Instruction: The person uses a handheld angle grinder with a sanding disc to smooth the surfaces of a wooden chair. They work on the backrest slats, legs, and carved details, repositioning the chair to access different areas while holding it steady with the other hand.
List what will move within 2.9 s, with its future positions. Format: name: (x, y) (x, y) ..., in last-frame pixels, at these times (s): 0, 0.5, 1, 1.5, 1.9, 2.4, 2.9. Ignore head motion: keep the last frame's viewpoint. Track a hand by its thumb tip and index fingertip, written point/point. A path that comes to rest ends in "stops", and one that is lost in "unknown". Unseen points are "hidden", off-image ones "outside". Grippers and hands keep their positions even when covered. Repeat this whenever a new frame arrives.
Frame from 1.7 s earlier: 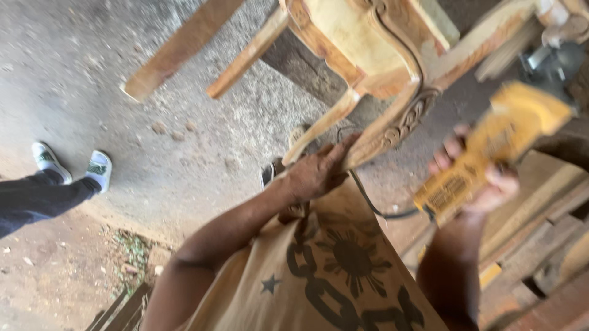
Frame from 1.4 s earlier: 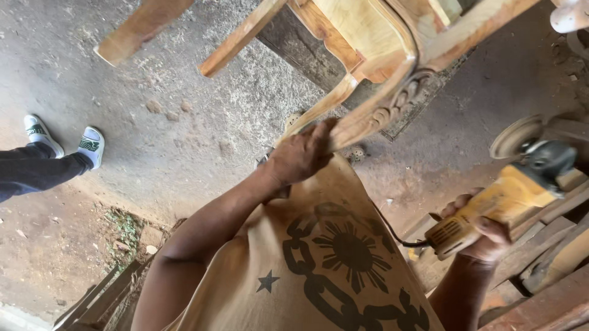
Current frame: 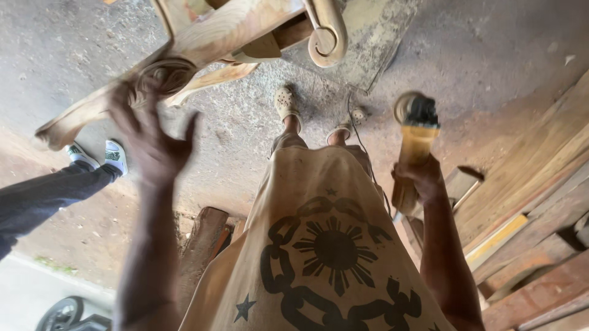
yellow angle grinder: (414, 147) (388, 103) (392, 103) (462, 150) (464, 182) (476, 145) (465, 157)
carved wooden armchair: (221, 32) (221, 32) (221, 32) (210, 10) outside outside outside
left hand: (196, 105)/(158, 83) (368, 180)/(387, 163) (374, 181)/(394, 161) outside outside outside (308, 68)/(316, 13)
right hand: (399, 168)/(402, 156) (376, 127)/(369, 109) (381, 127)/(372, 113) (455, 148)/(448, 135) (461, 177)/(454, 169) (471, 145)/(463, 135) (457, 151)/(442, 140)

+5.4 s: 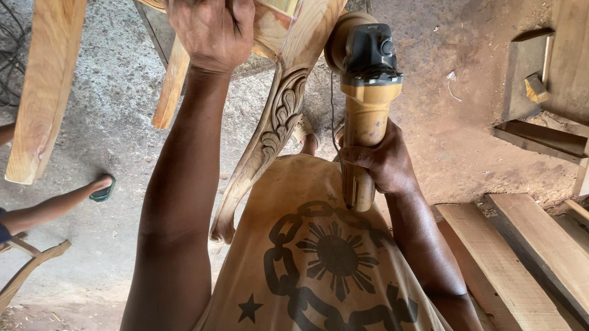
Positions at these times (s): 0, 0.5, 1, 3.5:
right hand: (342, 156)/(349, 125) (347, 154)/(344, 131) (356, 146)/(345, 127) (351, 144)/(338, 116)

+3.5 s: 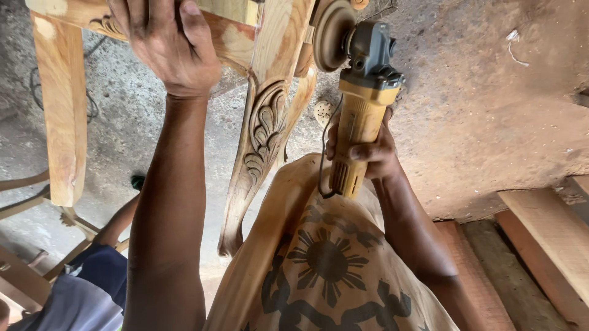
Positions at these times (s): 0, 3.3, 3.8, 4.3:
yellow angle grinder: (363, 106) (384, 95) (438, 76) (456, 48)
carved wooden armchair: hidden hidden (242, 43) (228, 48)
right hand: (351, 154)/(336, 122) (392, 151)/(385, 115) (436, 128)/(428, 105) (447, 91)/(444, 76)

